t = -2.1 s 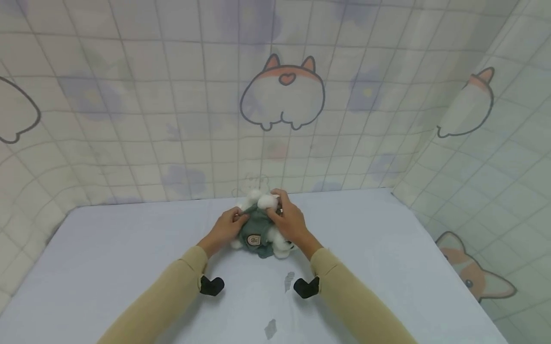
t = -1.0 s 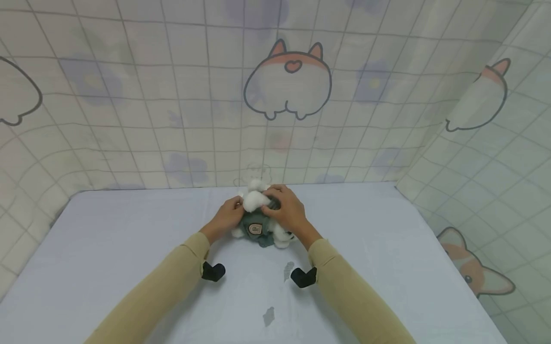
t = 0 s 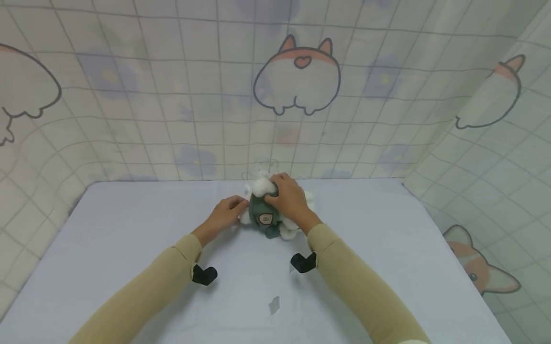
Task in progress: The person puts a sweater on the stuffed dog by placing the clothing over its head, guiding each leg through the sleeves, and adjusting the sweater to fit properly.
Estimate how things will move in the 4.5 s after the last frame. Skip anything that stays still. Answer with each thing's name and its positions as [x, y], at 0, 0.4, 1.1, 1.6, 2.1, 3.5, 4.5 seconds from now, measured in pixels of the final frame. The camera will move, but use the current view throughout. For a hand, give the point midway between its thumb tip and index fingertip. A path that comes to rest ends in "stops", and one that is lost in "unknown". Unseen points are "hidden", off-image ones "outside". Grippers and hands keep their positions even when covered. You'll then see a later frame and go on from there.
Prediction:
white stuffed dog: [274, 208] [280, 204] [278, 197] [275, 201] [273, 204] [266, 207] [264, 208]
small green sweater with badge: [264, 212] [272, 202] [272, 187] [272, 193] [276, 199] [275, 205] [274, 206]
left hand: [249, 201] [250, 193] [255, 192] [265, 196] [267, 194] [264, 185] [263, 193]
right hand: [267, 187] [280, 181] [294, 178] [295, 187] [293, 203] [291, 190] [292, 193]

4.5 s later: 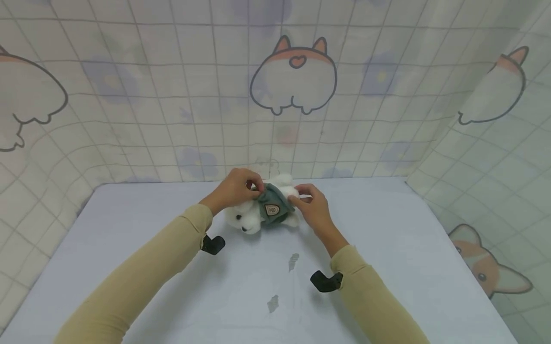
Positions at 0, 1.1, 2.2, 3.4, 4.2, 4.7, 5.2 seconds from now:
left hand: [261, 193] [267, 195] [276, 193] [273, 186] [266, 195] [261, 200] [238, 187]
right hand: [291, 192] [290, 197] [286, 198] [281, 190] [282, 195] [280, 212] [274, 207]

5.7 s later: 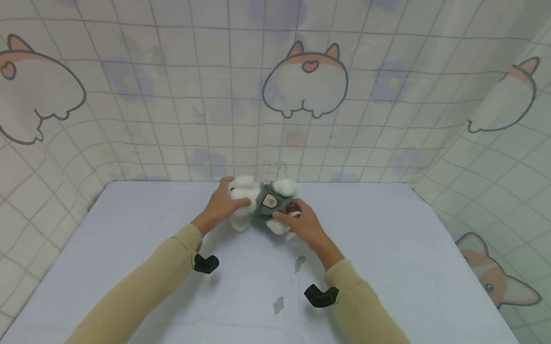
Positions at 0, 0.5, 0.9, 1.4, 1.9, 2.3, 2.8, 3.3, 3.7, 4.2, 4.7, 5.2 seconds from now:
white stuffed dog: [263, 203] [261, 196] [268, 194] [276, 192] stops
small green sweater with badge: [271, 202] [267, 204] [269, 209] [277, 206] [279, 206] [276, 209] [277, 203] [280, 202] [282, 199] [282, 194] stops
left hand: [242, 188] [247, 171] [265, 164] [272, 175] [266, 190] [267, 195] [263, 187] [269, 187] [269, 195] [268, 198] stops
right hand: [279, 208] [287, 189] [276, 193] [288, 193] [290, 194] [287, 197] [290, 186] [289, 193] [299, 199] [291, 199] [294, 200] [288, 202]

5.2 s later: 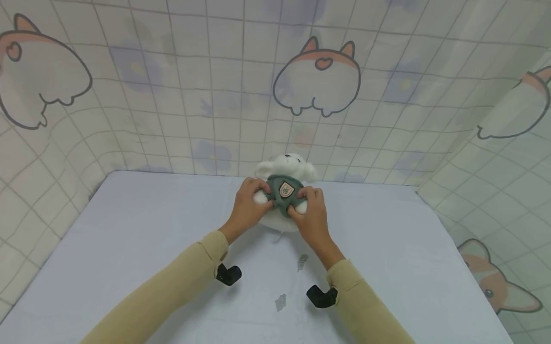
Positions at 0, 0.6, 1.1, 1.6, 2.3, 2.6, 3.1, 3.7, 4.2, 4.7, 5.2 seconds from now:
white stuffed dog: [283, 191] [283, 191] [284, 193] [279, 194] [270, 195] [271, 196] [275, 198] [271, 198] [269, 199] [275, 190] [265, 191]
small green sweater with badge: [284, 191] [285, 192] [286, 195] [279, 190] [266, 193] [264, 190] [270, 196] [265, 197] [262, 200] [269, 195] [261, 194]
left hand: [271, 197] [269, 198] [268, 199] [263, 193] [271, 201] [272, 201] [260, 199] [252, 200] [248, 202] [256, 193] [245, 195]
right hand: [294, 201] [295, 201] [300, 204] [295, 196] [274, 197] [271, 194] [285, 198] [272, 204] [270, 204] [283, 198] [274, 205]

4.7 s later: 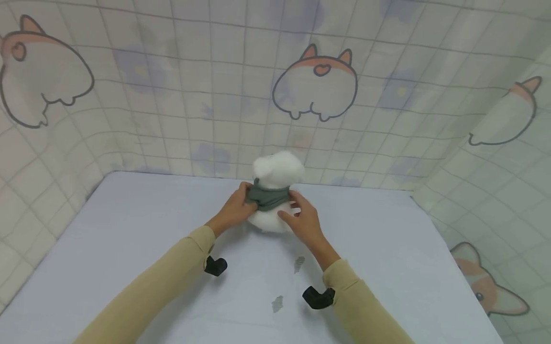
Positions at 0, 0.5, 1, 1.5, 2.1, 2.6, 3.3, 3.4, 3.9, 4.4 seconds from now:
small green sweater with badge: [268, 197] [259, 196] [264, 192] [263, 191] [262, 205] [262, 212] [262, 201] stops
left hand: [255, 195] [244, 196] [255, 201] [254, 204] [246, 217] [245, 222] [250, 208] [252, 203] [253, 207] [253, 208]
right hand: [281, 200] [273, 207] [270, 202] [272, 201] [274, 220] [274, 227] [272, 210] [272, 204] [266, 206] [266, 206]

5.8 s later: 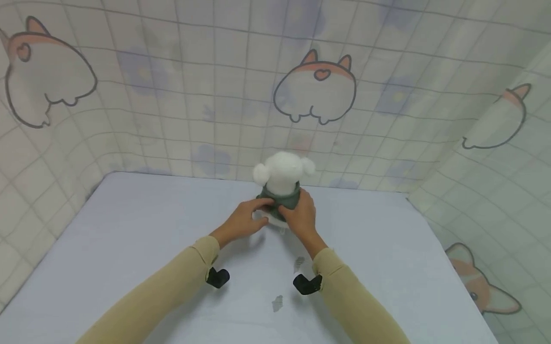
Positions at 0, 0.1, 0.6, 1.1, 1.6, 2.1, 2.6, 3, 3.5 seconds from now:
white stuffed dog: [282, 187] [282, 186] [289, 188] [290, 192] [287, 193] [283, 182] [286, 181] [292, 182] [284, 186]
small green sweater with badge: [279, 201] [279, 200] [286, 201] [287, 204] [283, 203] [276, 191] [277, 189] [288, 191] [283, 200]
left hand: [271, 208] [272, 208] [262, 191] [270, 195] [273, 201] [268, 190] [273, 192] [273, 190] [270, 199]

